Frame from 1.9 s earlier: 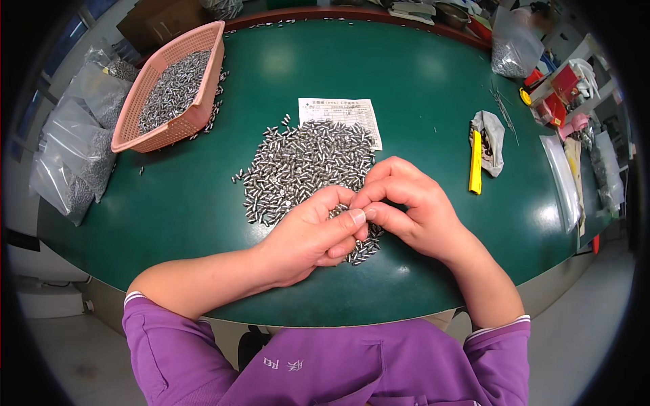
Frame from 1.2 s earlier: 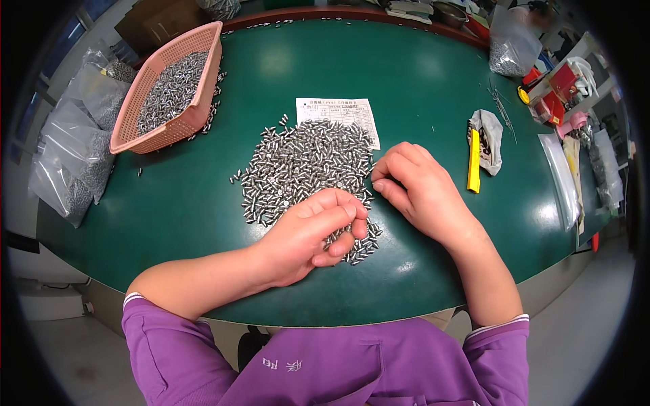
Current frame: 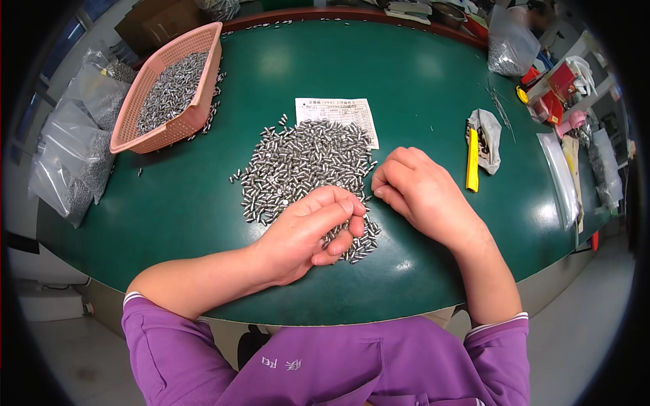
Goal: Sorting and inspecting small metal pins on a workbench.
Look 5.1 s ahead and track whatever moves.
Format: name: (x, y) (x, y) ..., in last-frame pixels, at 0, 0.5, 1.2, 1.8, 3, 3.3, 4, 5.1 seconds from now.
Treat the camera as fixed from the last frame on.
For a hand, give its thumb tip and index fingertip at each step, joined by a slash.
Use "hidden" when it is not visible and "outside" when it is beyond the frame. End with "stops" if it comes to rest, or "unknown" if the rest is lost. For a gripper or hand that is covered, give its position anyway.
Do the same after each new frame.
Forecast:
handful of small metal pins: (334, 232) (331, 240) (337, 229) (338, 214) (334, 209) (337, 229) (325, 209) (326, 227)
left hand: (349, 201)/(360, 211) (352, 207)/(359, 211) (346, 203)/(361, 211) (359, 212)/(365, 213) (356, 208)/(361, 208) (345, 202)/(360, 210) (346, 211)/(349, 202) (329, 194)/(340, 212)
right hand: (385, 196)/(386, 188) (381, 193)/(384, 186) (414, 182)/(410, 170) (367, 209)/(361, 188) (366, 201)/(365, 196) (390, 170)/(384, 160) (360, 206)/(353, 201) (381, 179)/(379, 171)

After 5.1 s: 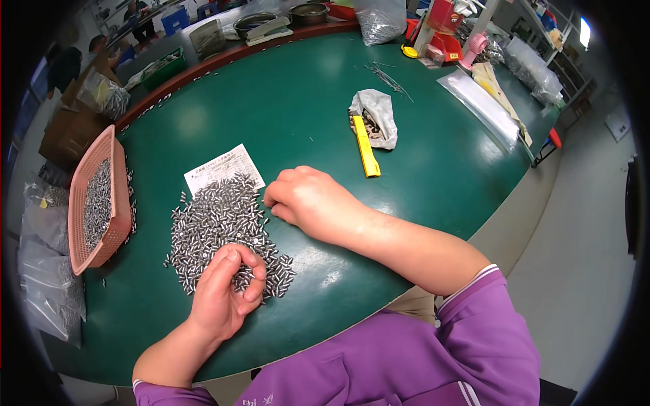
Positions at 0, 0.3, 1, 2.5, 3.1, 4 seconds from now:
handful of small metal pins: (242, 277) (242, 277) (236, 258) (239, 259) (247, 276) (247, 275)
left hand: (232, 249)/(248, 260) (235, 252)/(248, 260) (250, 253)/(253, 246) (252, 254)/(256, 243) (240, 246)/(256, 251) (243, 247)/(255, 248)
right hand: (280, 211)/(275, 204) (278, 208)/(278, 199) (262, 255)/(256, 246) (260, 246)/(256, 242) (279, 215)/(274, 205) (278, 216)/(269, 210)

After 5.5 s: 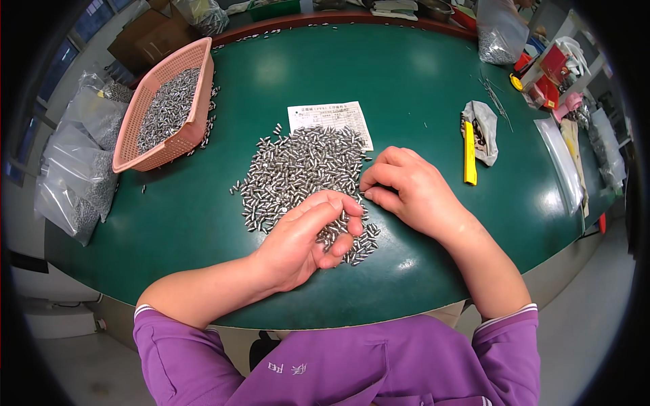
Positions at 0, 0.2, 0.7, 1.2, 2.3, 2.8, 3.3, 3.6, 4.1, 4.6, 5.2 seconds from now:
handful of small metal pins: (332, 231) (332, 233) (332, 214) (333, 234) (331, 213) (333, 232) (333, 236) (329, 242) (335, 232) (331, 213) (333, 230)
left hand: (339, 203)/(353, 210) (339, 200)/(351, 209) (351, 211)/(355, 207) (340, 204)/(354, 213) (349, 209)/(354, 208) (339, 199)/(356, 210) (344, 204)/(353, 211) (348, 208)/(353, 208) (341, 207)/(356, 209) (349, 208)/(356, 210) (340, 209)/(354, 210)
right hand: (375, 194)/(373, 186) (376, 195)/(372, 186) (363, 210)/(359, 201) (377, 195)/(371, 183) (362, 207)/(354, 204) (375, 184)/(369, 175) (374, 189)/(374, 181) (366, 202)/(364, 192) (374, 189)/(369, 181) (363, 211)/(362, 200) (369, 176)/(362, 169)

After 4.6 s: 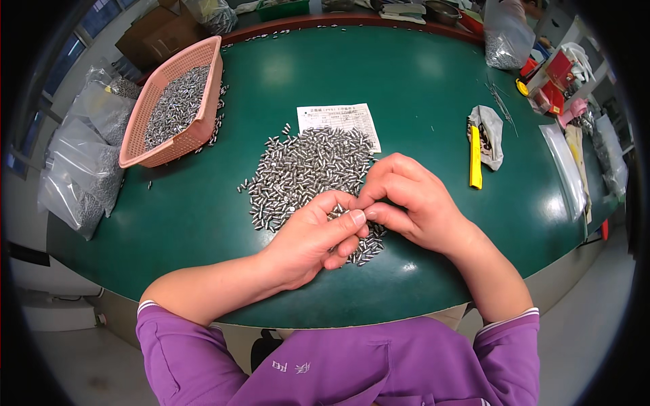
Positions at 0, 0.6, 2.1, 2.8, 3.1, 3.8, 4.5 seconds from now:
handful of small metal pins: (338, 213) (340, 230) hidden hidden hidden hidden hidden
left hand: (357, 208)/(363, 211) (347, 210)/(361, 210) (178, 103)/(181, 91) (328, 137)/(337, 122) (369, 189)/(368, 176) (338, 166)/(345, 162) (333, 163)/(339, 161)
right hand: (370, 212)/(369, 201) (377, 178)/(370, 170) (400, 128)/(391, 115) (390, 163)/(385, 153) (386, 172)/(379, 166) (406, 144)/(392, 128) (412, 117)/(389, 106)

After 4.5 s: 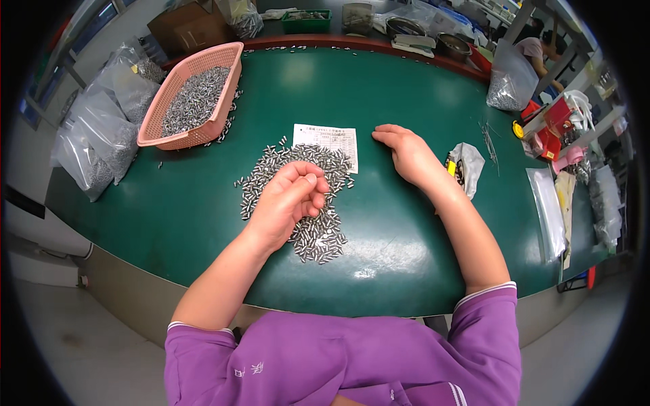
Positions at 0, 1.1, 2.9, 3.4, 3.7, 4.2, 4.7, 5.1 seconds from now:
left hand: (313, 176)/(319, 174) (315, 182)/(322, 178) (322, 182)/(336, 191) (334, 194)/(338, 186) (328, 187)/(336, 189) (319, 180)/(336, 187) (332, 191)/(338, 193) (323, 181)/(339, 192)
right hand: (397, 144)/(378, 132) (411, 135)/(408, 138) (356, 191)/(354, 184) (342, 186)/(340, 182) (351, 176)/(346, 169) (357, 186)/(358, 178) (344, 183)/(340, 176) (355, 186)/(354, 179)

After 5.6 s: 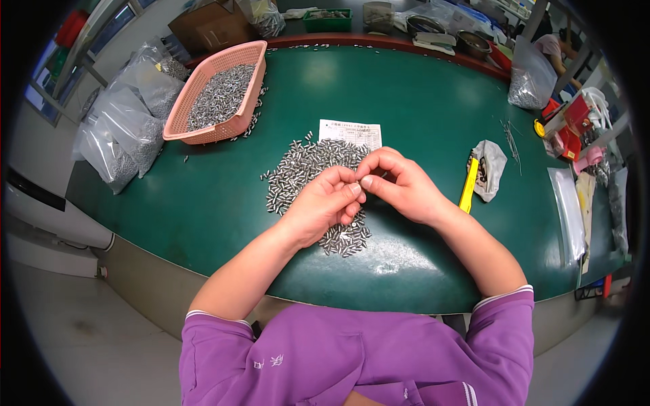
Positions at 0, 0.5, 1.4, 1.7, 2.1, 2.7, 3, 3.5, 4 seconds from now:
small bunch of metal pins: (346, 190) (343, 191) hidden hidden hidden (345, 191) (346, 189) (347, 185) (331, 178)
small metal pin: hidden hidden hidden hidden hidden hidden (361, 182) (395, 111) hidden
left hand: (358, 185)/(362, 182) (342, 173)/(358, 177) (353, 179)/(361, 185) (351, 180)/(362, 181) (357, 183)/(362, 183) (345, 175)/(360, 179) (357, 184)/(360, 179) (347, 175)/(358, 179) (330, 162)/(344, 164)
right hand: (367, 179)/(364, 175) (382, 178)/(379, 170) (380, 183)/(378, 174) (375, 177)/(376, 172) (368, 177)/(365, 173) (382, 177)/(380, 170) (366, 181)/(364, 176) (396, 160)/(387, 141) (404, 101)/(397, 97)

